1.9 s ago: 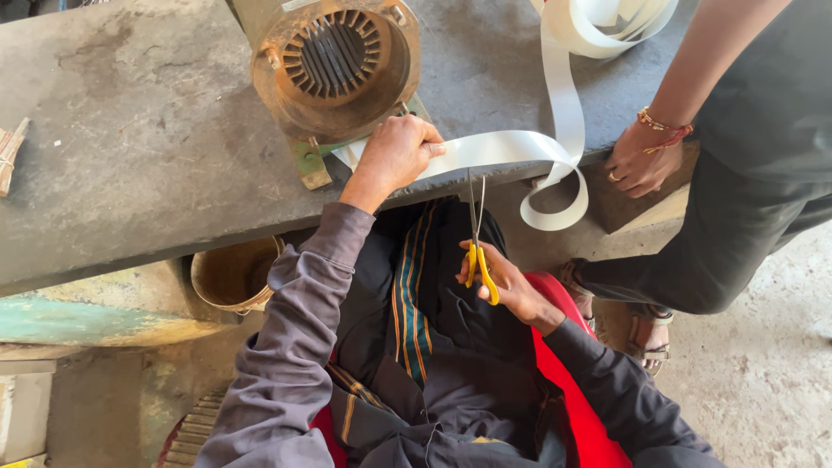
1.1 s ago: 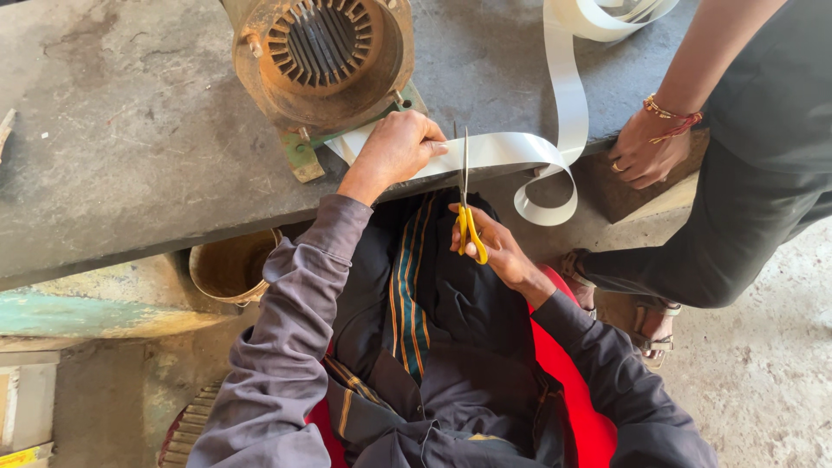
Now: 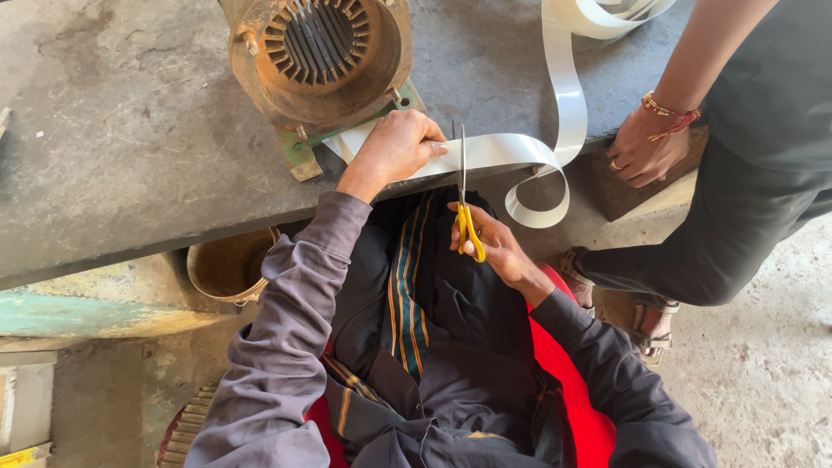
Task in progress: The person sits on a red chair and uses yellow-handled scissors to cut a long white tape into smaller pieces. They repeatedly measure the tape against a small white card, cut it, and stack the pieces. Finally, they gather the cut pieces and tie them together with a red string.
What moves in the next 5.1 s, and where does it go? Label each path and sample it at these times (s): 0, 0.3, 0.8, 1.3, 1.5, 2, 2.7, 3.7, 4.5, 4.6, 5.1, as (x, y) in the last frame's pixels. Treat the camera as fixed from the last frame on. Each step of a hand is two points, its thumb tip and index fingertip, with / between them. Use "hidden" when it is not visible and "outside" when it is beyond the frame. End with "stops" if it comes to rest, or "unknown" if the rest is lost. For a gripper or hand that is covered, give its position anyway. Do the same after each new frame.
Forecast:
yellow-handled scissors: (464, 212) (465, 211) (465, 211) (463, 210) (463, 210) (463, 210) (458, 242) (465, 328) stops
small white measuring card: (443, 157) (444, 158) (444, 159) (444, 157) (443, 158) (442, 158) (418, 169) (415, 299) (390, 287) stops
short white tape piece: hidden hidden hidden hidden hidden hidden (433, 162) (429, 287) (358, 147) (360, 145) (365, 144)
left hand: (444, 150)/(442, 141) (444, 150)/(442, 142) (444, 150)/(442, 142) (444, 147)/(444, 139) (444, 147)/(443, 139) (442, 147)/(442, 139) (430, 153)/(429, 144) (430, 285)/(420, 283) (404, 262)/(397, 269) (404, 261)/(398, 269) (399, 256)/(396, 262)
right hand: (463, 248)/(449, 204) (464, 248)/(450, 204) (464, 248)/(450, 204) (461, 248)/(450, 206) (460, 249)/(451, 207) (459, 249)/(451, 209) (450, 280)/(453, 240) (451, 303)/(453, 278) (407, 161)/(396, 156) (407, 156)/(392, 149) (441, 198)/(436, 205)

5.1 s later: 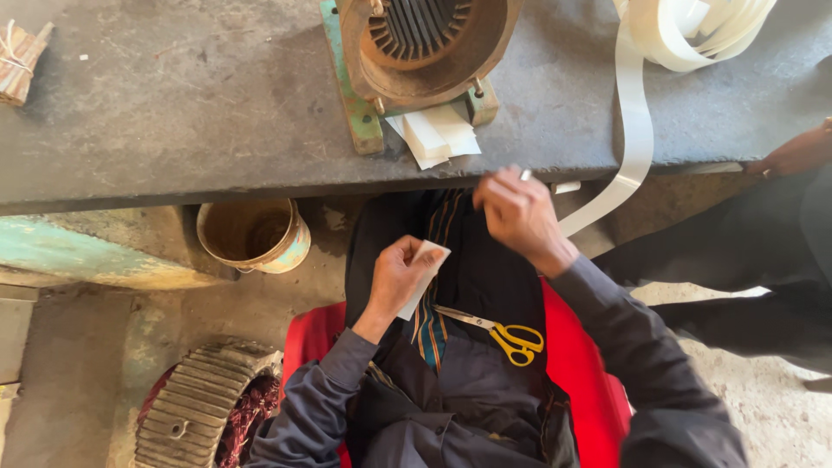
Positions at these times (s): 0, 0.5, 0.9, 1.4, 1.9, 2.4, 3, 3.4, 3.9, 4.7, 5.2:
long white tape bundle with red string: (634, 114) (658, 123) (654, 118) (654, 119) (638, 118) (642, 124) (644, 127) (653, 127) (645, 129) stops
small white measuring card: (424, 277) (478, 297) (444, 289) (475, 306) (478, 272) (480, 262) (514, 294) (498, 222) (510, 175) (495, 169) (498, 170)
left hand: (438, 250)/(432, 255) (490, 257)/(498, 260) (404, 229)/(426, 232) (495, 283)/(495, 279) (484, 231)/(472, 185) (458, 204)/(419, 152) (502, 243)/(515, 232) (499, 181)/(465, 124) (523, 162)/(532, 142) (498, 145)/(516, 142) (503, 141)/(520, 149)
right hand: (493, 199)/(487, 206) (563, 231)/(555, 228) (590, 263)/(579, 249) (493, 286)/(489, 261) (487, 298)/(485, 267) (504, 291)/(504, 281) (512, 262)/(516, 226) (538, 245)/(513, 202) (505, 206)/(503, 196) (497, 208)/(490, 203) (495, 207)/(488, 208)

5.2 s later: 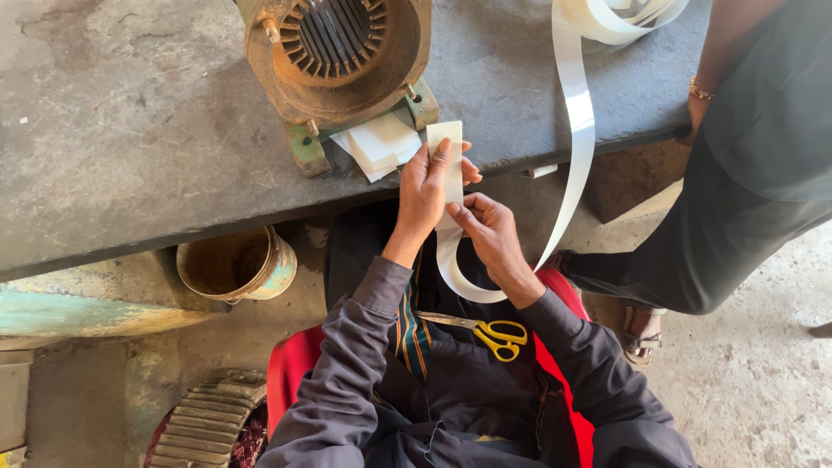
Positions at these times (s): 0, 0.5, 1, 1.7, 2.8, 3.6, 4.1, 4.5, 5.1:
yellow-handled scissors: (478, 328) (478, 328) (478, 328) (478, 328) (478, 328) (478, 328) (478, 325) (484, 334) (500, 285)
small white measuring card: (449, 169) (448, 170) (449, 171) (449, 171) (442, 169) (451, 148) (401, 162) stops
left hand: (444, 141)/(465, 146) (441, 140)/(465, 145) (442, 140)/(465, 144) (443, 141)/(465, 148) (430, 139)/(456, 142) (457, 135)/(455, 132) (442, 141)/(438, 140) stops
right hand: (453, 206)/(448, 208) (454, 205)/(447, 210) (454, 203)/(446, 207) (453, 203)/(444, 209) (452, 214)/(444, 219) (464, 145)/(462, 127) (485, 323)/(484, 314) (497, 364)/(483, 315) (533, 321)/(500, 278)

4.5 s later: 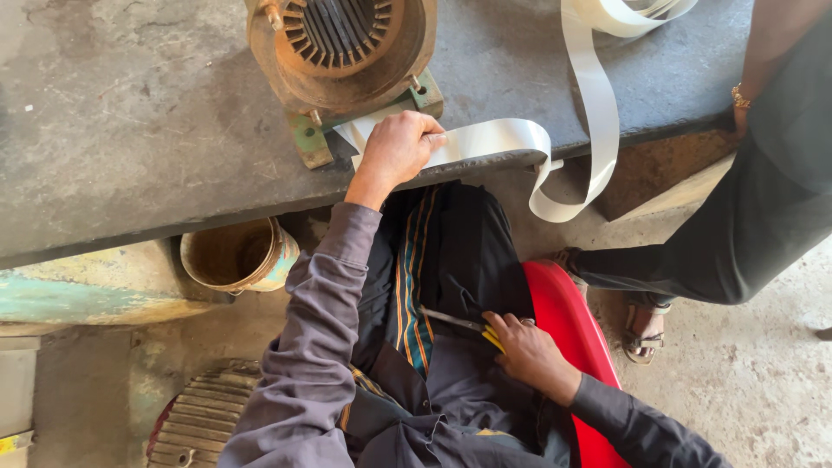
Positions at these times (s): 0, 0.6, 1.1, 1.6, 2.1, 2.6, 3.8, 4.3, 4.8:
yellow-handled scissors: (486, 330) (505, 281) (473, 243) (487, 232) (472, 203) stops
right hand: (498, 361)/(485, 312) (537, 319)/(504, 275) (483, 293)/(460, 233) (504, 276)/(478, 228) (485, 240)/(464, 200) (476, 241)/(465, 198) (474, 241)/(463, 198) stops

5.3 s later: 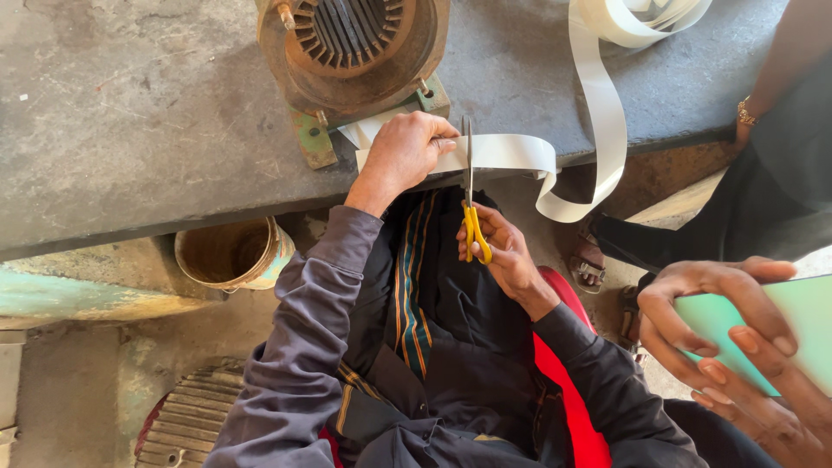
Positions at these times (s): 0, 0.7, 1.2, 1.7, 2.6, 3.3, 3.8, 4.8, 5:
yellow-handled scissors: (469, 208) (470, 208) (470, 208) (481, 240) (481, 328) stops
long white tape bundle with red string: (605, 104) (605, 105) (605, 104) (592, 103) (592, 103) (592, 103) (592, 103) (622, 104) (609, 112)
small white measuring card: (408, 157) (410, 160) (412, 162) (408, 159) (418, 180) (414, 240) (422, 239) (442, 262) (460, 288)
short white tape piece: hidden hidden hidden (443, 156) (460, 169) (419, 154) (397, 137) (411, 137) (411, 137)
left hand: (456, 140)/(454, 133) (458, 146)/(456, 137) (458, 152)/(456, 140) (445, 144)/(445, 136) (464, 166)/(450, 157) (438, 241)/(434, 228) (449, 239)/(441, 230) (487, 243)/(483, 248) (434, 245)/(456, 239)
right hand: (469, 246)/(464, 206) (471, 245)/(466, 204) (470, 245)/(466, 204) (476, 275)/(482, 238) (479, 173)/(481, 163) (463, 192)/(443, 174) (428, 173)/(408, 149) (513, 231)/(512, 224) (544, 258)/(537, 253)

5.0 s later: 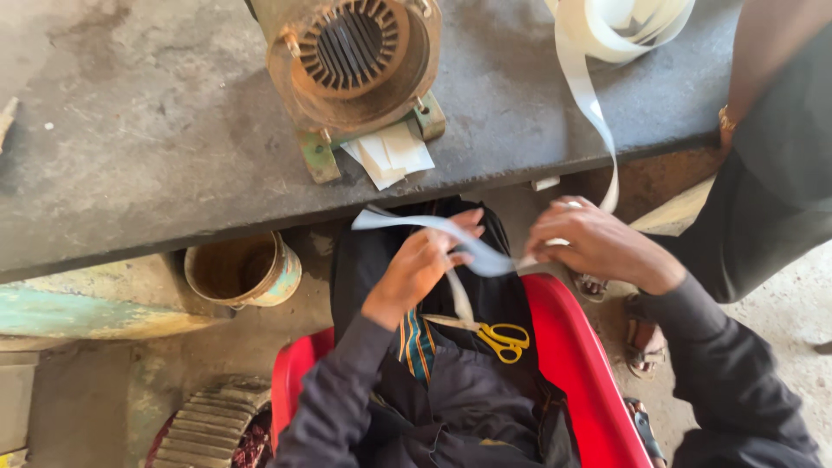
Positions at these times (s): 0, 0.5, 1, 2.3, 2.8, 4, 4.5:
long white tape bundle with red string: (594, 114) (589, 110) (594, 109) (634, 37) (620, 32) (556, 97) (560, 109)
small white measuring card: (458, 289) (434, 285) (322, 255) (433, 329) (447, 299) (469, 225) (457, 244)
left hand: (431, 248)/(453, 242) (442, 251)/(447, 245) (310, 256)/(311, 251) (460, 295)/(463, 298) (455, 272)/(454, 270) (593, 174)/(584, 168) (552, 182)/(556, 167)
right hand: (539, 257)/(532, 253) (490, 280)/(474, 238) (501, 254)/(495, 203) (583, 81)/(646, 15) (583, 72)/(635, 0) (586, 203)/(623, 143) (613, 181)/(636, 144)

